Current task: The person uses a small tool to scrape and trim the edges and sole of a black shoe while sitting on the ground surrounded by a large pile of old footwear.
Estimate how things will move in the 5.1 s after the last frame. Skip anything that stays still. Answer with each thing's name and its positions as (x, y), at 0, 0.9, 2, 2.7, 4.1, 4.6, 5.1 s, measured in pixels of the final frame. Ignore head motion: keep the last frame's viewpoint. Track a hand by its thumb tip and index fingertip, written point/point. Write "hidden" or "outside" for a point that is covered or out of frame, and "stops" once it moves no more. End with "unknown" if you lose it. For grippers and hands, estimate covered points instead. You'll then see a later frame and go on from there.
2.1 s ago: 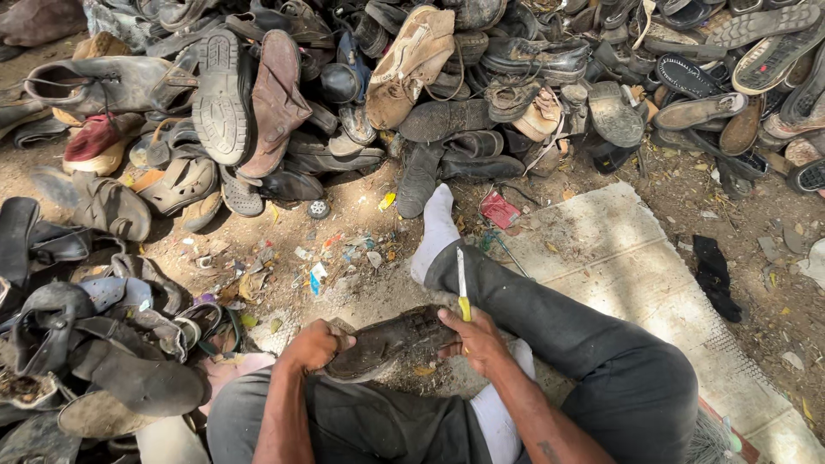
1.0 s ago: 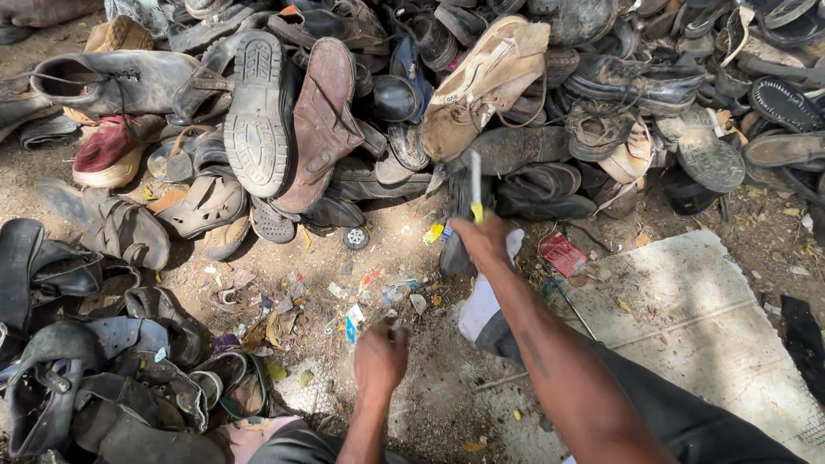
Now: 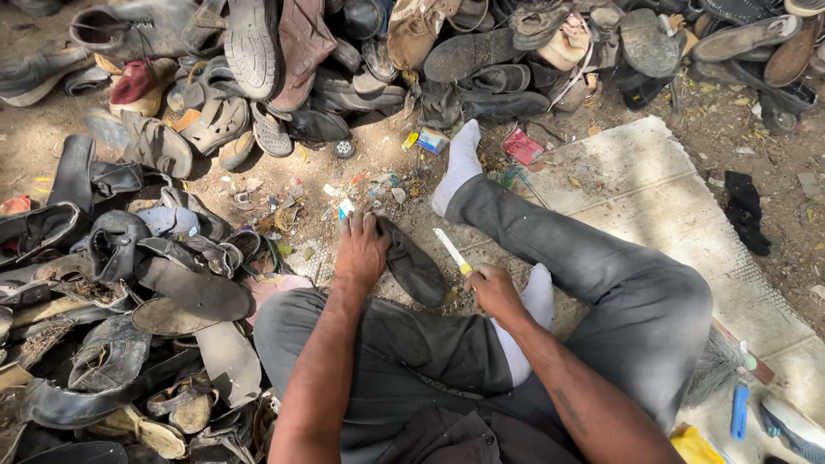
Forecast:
yellow-handled knife: (458, 259) (473, 259) (437, 256) (428, 284) (458, 258) (456, 284) (452, 298)
black leather shoe: (411, 264) (426, 235) (425, 228) (424, 231) (437, 224) (446, 236) (451, 232)
left hand: (382, 241)/(382, 233) (419, 260)/(405, 261) (424, 246)/(410, 253) (417, 240)/(407, 253) (454, 240)/(443, 254) (441, 232)/(439, 227) (427, 222)/(436, 218)
right hand: (469, 276)/(468, 288) (480, 277)/(478, 264) (445, 268)/(443, 256) (430, 296)/(423, 289) (464, 267)/(467, 268) (456, 291)/(456, 292) (445, 312)/(443, 309)

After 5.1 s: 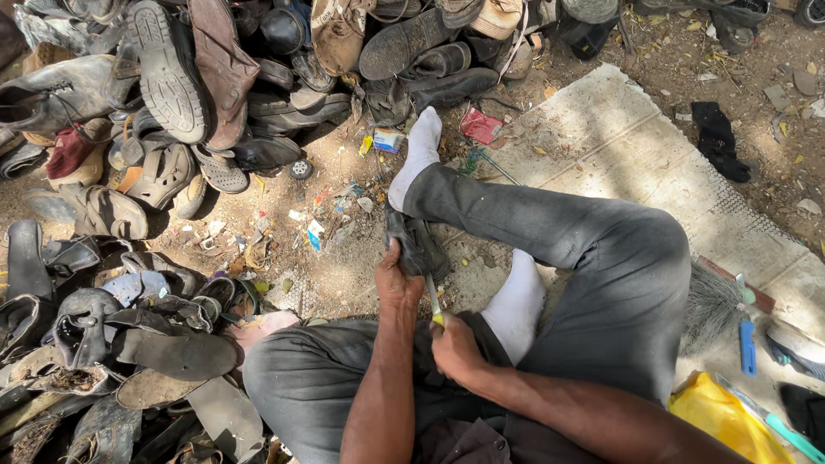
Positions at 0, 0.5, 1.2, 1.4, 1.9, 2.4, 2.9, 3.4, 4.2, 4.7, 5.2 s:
yellow-handled knife: (436, 309) (434, 294) (439, 272) (436, 257) (427, 259) (426, 262) (435, 275) (438, 278) (433, 258) stops
black leather shoe: (418, 245) (413, 242) (365, 271) (366, 272) (378, 273) (388, 263) (394, 258) (396, 258) (396, 238) stops
left hand: (392, 239)/(400, 232) (419, 265)/(413, 273) (417, 234)/(410, 233) (415, 230)/(409, 233) (404, 222)/(404, 231) (389, 213)/(389, 231) (388, 211)/(388, 227) (384, 212)/(390, 219) (413, 259)/(397, 243) (414, 261)/(403, 251) (414, 250)/(403, 255)
right hand: (432, 326)/(429, 323) (434, 306)/(428, 308) (442, 278)/(445, 283) (435, 264)/(433, 265) (424, 265)/(429, 273) (435, 280)/(432, 268) (445, 290)/(440, 280) (443, 286)/(442, 280) (433, 267)/(435, 267) (433, 262)/(433, 261) (433, 263)/(430, 262)

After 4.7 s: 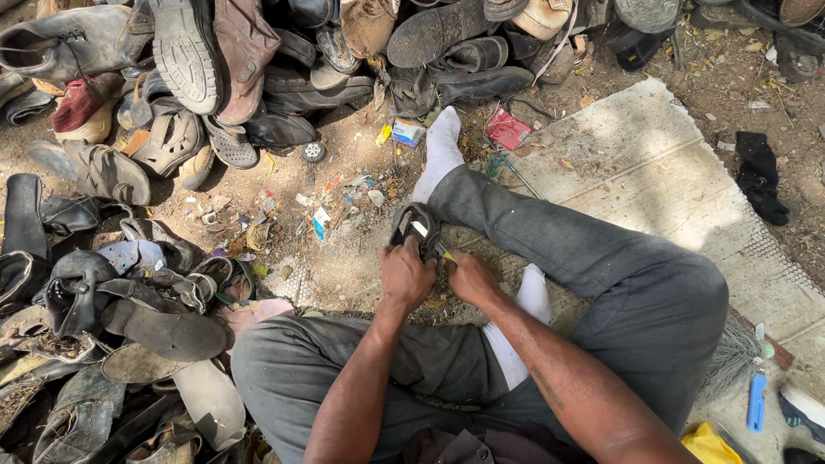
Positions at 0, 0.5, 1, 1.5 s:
yellow-handled knife: (446, 254) (443, 256) (442, 284) (421, 326)
left hand: (430, 260)/(419, 247) (431, 248)/(420, 252) (432, 243)/(419, 247) (395, 234)/(398, 236)
right hand: (447, 263)/(448, 262) (448, 264)/(445, 262) (440, 288)/(437, 295) (417, 335)/(412, 340)

